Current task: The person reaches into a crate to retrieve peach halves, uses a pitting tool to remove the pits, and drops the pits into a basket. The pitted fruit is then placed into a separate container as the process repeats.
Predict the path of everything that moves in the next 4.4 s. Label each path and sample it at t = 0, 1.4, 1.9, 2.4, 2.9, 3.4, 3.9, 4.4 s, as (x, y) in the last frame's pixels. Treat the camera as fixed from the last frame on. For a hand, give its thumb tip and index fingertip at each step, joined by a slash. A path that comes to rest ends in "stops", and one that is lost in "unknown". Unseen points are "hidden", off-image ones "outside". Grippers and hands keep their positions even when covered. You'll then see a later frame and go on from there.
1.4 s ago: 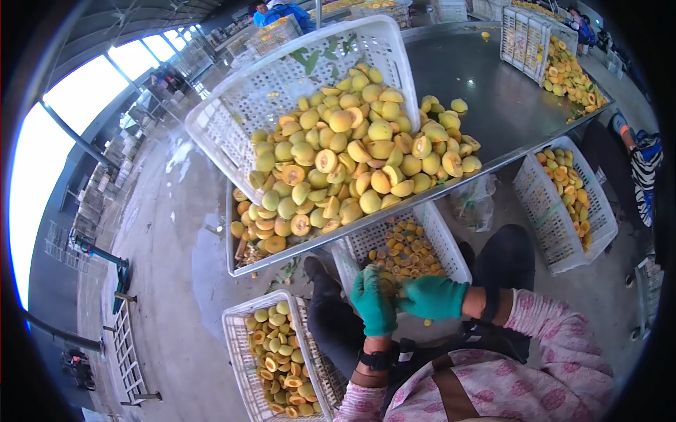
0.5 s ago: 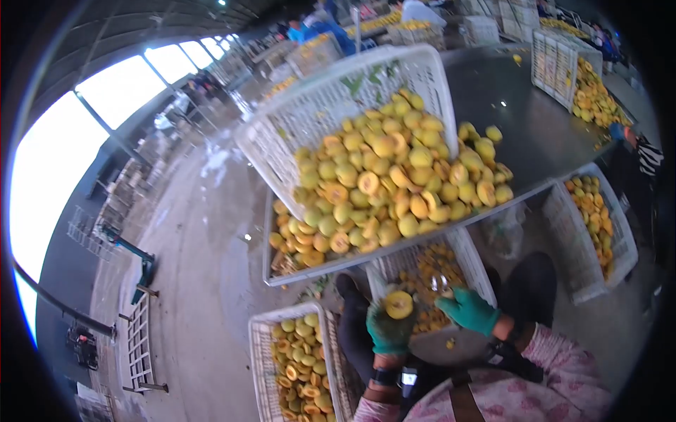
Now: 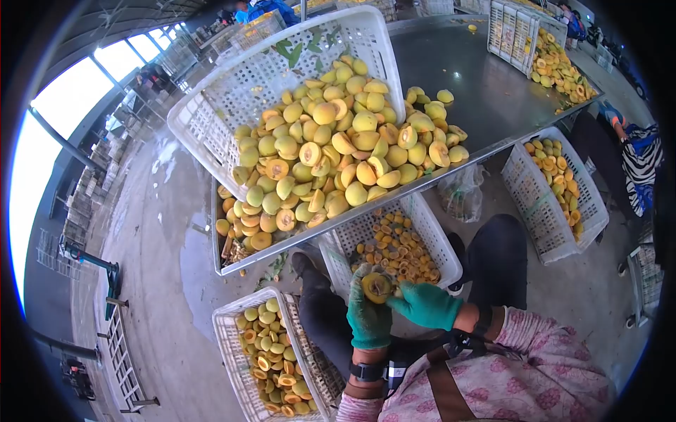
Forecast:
metal pitting tool: (392, 290) (403, 269) (425, 261) (401, 251) (411, 302) (408, 307) (403, 305) (403, 304)
yellow peach half: (377, 287) (301, 302) hidden hidden hidden hidden hidden hidden
yellow peach half: hidden hidden (313, 195) (389, 272) (385, 304) (392, 307) stops
left hand: (357, 283)/(366, 266) (280, 293)/(293, 288) (326, 192)/(310, 193) (402, 291)/(369, 253) (348, 292)/(384, 281) (371, 279)/(397, 293) (381, 296)/(388, 283) (388, 282)/(400, 285)
right hand: (387, 305)/(401, 298) (418, 286)/(410, 291) (427, 273)/(426, 245) (397, 269)/(395, 275) (410, 315)/(418, 303) (409, 320)/(418, 307) (406, 316)/(413, 317) (407, 305)/(417, 322)

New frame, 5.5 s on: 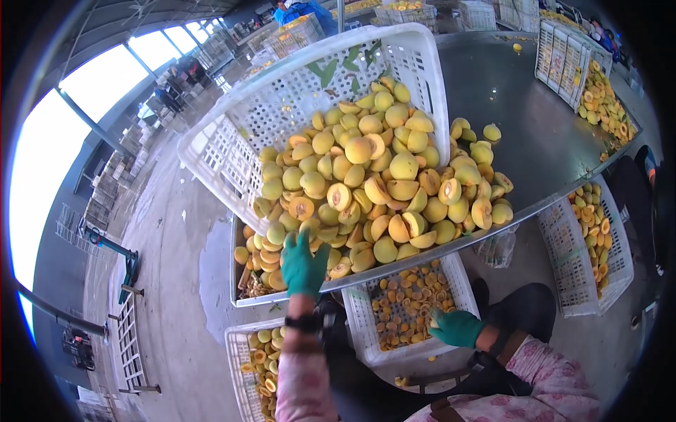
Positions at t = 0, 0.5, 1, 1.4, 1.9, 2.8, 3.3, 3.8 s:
metal pitting tool: (433, 321) (423, 316) (393, 356) (394, 359) (414, 375) (416, 358) (420, 374) (441, 346)
yellow peach half: hidden (331, 318) (378, 353) (388, 349) (400, 364) (258, 369) hidden hidden
left hand: (325, 247)/(306, 228) (293, 310)/(332, 301) (352, 346)/(373, 334) (379, 336)/(384, 329) (387, 357)/(396, 340) (268, 370)/(253, 363) (337, 256)/(331, 248) (350, 217)/(337, 218)
right hand: (434, 331)/(436, 325) (424, 335)/(435, 326) (391, 372)/(407, 359) (397, 371)/(410, 369) (417, 368)/(419, 390) (418, 367)/(419, 363) (420, 387)/(421, 380) (436, 360)/(440, 351)

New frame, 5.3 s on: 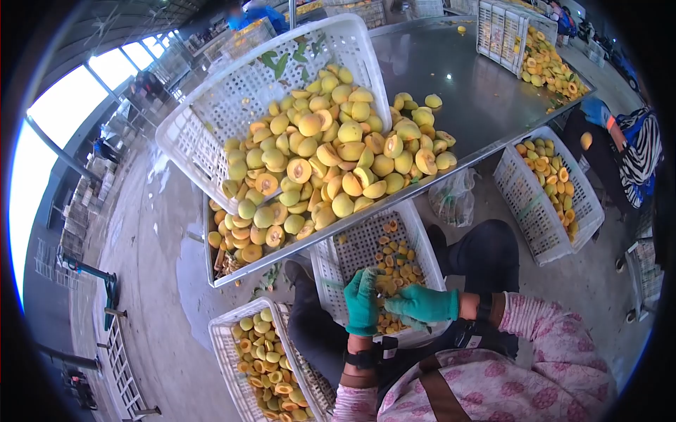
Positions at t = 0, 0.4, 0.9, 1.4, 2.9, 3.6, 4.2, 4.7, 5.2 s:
metal pitting tool: (386, 301) (397, 288) (376, 272) (399, 258) (354, 292) (352, 291) (358, 279) stops
yellow peach half: (379, 289) (387, 272) (368, 256) (252, 327) hidden hidden hidden hidden hidden
yellow peach half: hidden hidden hidden hidden (334, 286) (345, 285) (353, 276) (354, 269) (358, 274)
left hand: (366, 272)/(379, 271) (374, 260)/(384, 257) (350, 248)/(363, 247) (260, 319)/(251, 315) (316, 284)/(328, 274) (337, 266)/(346, 269) (338, 262)/(346, 264) (342, 257)/(351, 259) (349, 262)/(359, 261)
right hand: (389, 306)/(394, 316) (399, 278)/(399, 301) (377, 266)/(379, 289) (399, 270)/(402, 260) (350, 308)/(358, 301) (356, 297)/(368, 310) (361, 283)/(374, 298) stops

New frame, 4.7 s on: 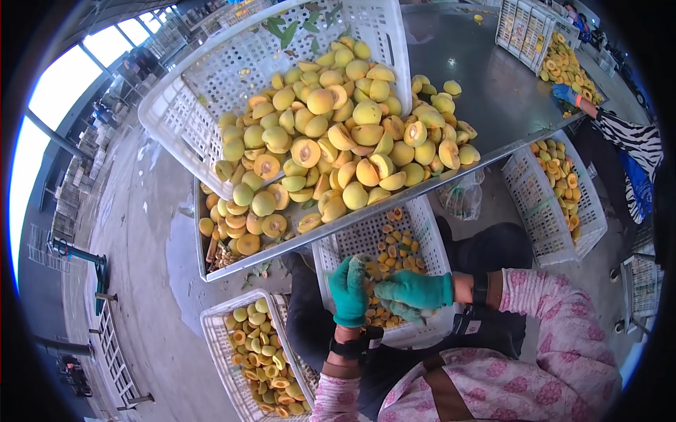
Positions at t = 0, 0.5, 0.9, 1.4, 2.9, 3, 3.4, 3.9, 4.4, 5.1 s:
metal pitting tool: (376, 281) (378, 283) (389, 293) (392, 293) (408, 282) (410, 281) (387, 298) (379, 305) (381, 305) (405, 310)
yellow peach half: (371, 273) (374, 279) (383, 283) (372, 281) hidden hidden hidden hidden hidden hidden
yellow peach half: (309, 223) (309, 223) (309, 223) (309, 223) (307, 214) (288, 207) (346, 293) (364, 312) (372, 304) (394, 291)
left hand: (358, 260)/(367, 261) (366, 266)/(376, 264) (377, 269)/(379, 267) (367, 265)/(379, 270) (314, 218)/(295, 211) (296, 211)/(283, 202) (308, 286)/(339, 266) (334, 308)/(354, 285) (353, 292)/(362, 279) (373, 273)/(388, 268)
right hand: (380, 289)/(389, 307) (379, 290)/(393, 309) (389, 297)/(404, 312) (396, 308)/(402, 307) (408, 295)/(413, 280) (410, 298)/(417, 283) (394, 318)/(404, 305) (383, 326)/(396, 317) (384, 323)/(391, 329) (412, 303)/(416, 321)

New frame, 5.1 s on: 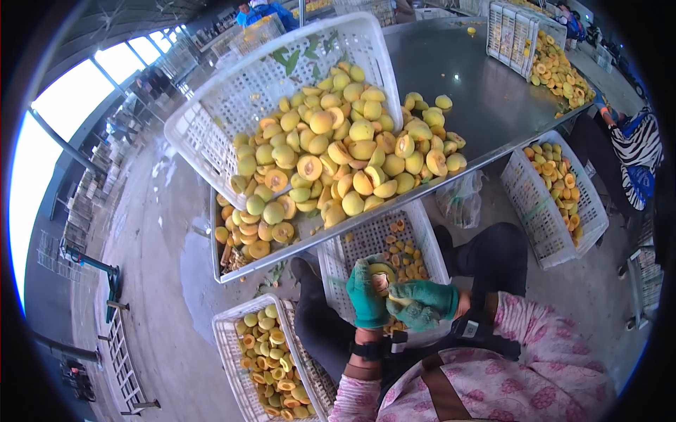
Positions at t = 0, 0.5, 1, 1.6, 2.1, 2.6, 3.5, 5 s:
metal pitting tool: (392, 296) (420, 278) (419, 281) (400, 265) (375, 289) (379, 302) (397, 285) (395, 266)
yellow peach half: (334, 214) (334, 214) (327, 229) (317, 251) (359, 285) (369, 295) (389, 278) hidden
yellow peach half: hidden hidden hidden (322, 217) (322, 217) (322, 217) (322, 217) (327, 258)
left hand: (364, 265)/(378, 261) (298, 284)/(282, 271) (320, 211)/(296, 207) (286, 245)/(314, 231) (331, 277)/(353, 263) (363, 277)/(377, 278) (373, 260)/(391, 260) (308, 250)/(328, 246)
right hand: (398, 290)/(403, 307) (425, 291)/(415, 272) (424, 293)/(415, 273) (403, 279)/(403, 271) (379, 305)/(391, 294) (385, 313)/(395, 307) (399, 294)/(399, 303) (395, 283)/(402, 274)

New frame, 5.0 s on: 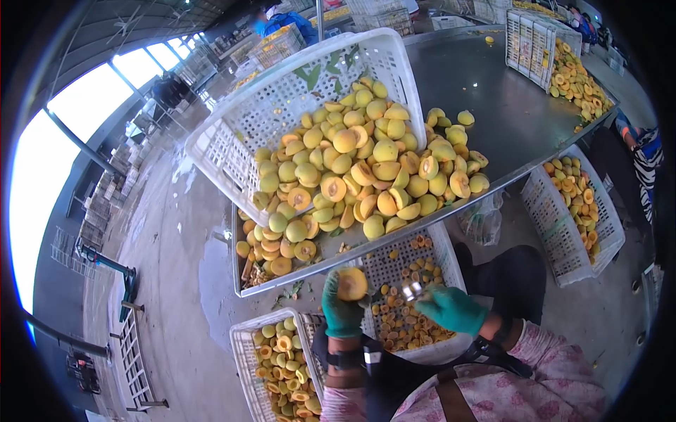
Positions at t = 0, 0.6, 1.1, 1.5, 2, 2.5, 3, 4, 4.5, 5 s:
metal pitting tool: (416, 292) (390, 317) (396, 326) (406, 313) (420, 327) (428, 301) (422, 296) (391, 318) (395, 317) (420, 306)
yellow peach half: (351, 284) (378, 315) (389, 317) (404, 304) hidden hidden hidden hidden hidden hidden
yellow peach half: hidden hidden hidden hidden hidden hidden (356, 281) (383, 306) (391, 299) (296, 304)
left hand: (331, 274)/(351, 270) (378, 306)/(371, 303) (381, 300)/(388, 301) (390, 289)/(404, 283) (320, 297)/(320, 291) (382, 220)/(363, 220) (325, 278)/(346, 263) (368, 297)/(382, 291) (386, 289)/(396, 285) (284, 299)/(285, 294)
right hand: (416, 309)/(423, 300) (391, 332)/(406, 321) (404, 334)/(413, 345) (411, 318)/(418, 332) (427, 323)/(428, 347) (433, 313)/(424, 288) (422, 319)/(426, 307) (391, 325)/(395, 338) (398, 316)/(403, 333) (418, 318)/(412, 304)

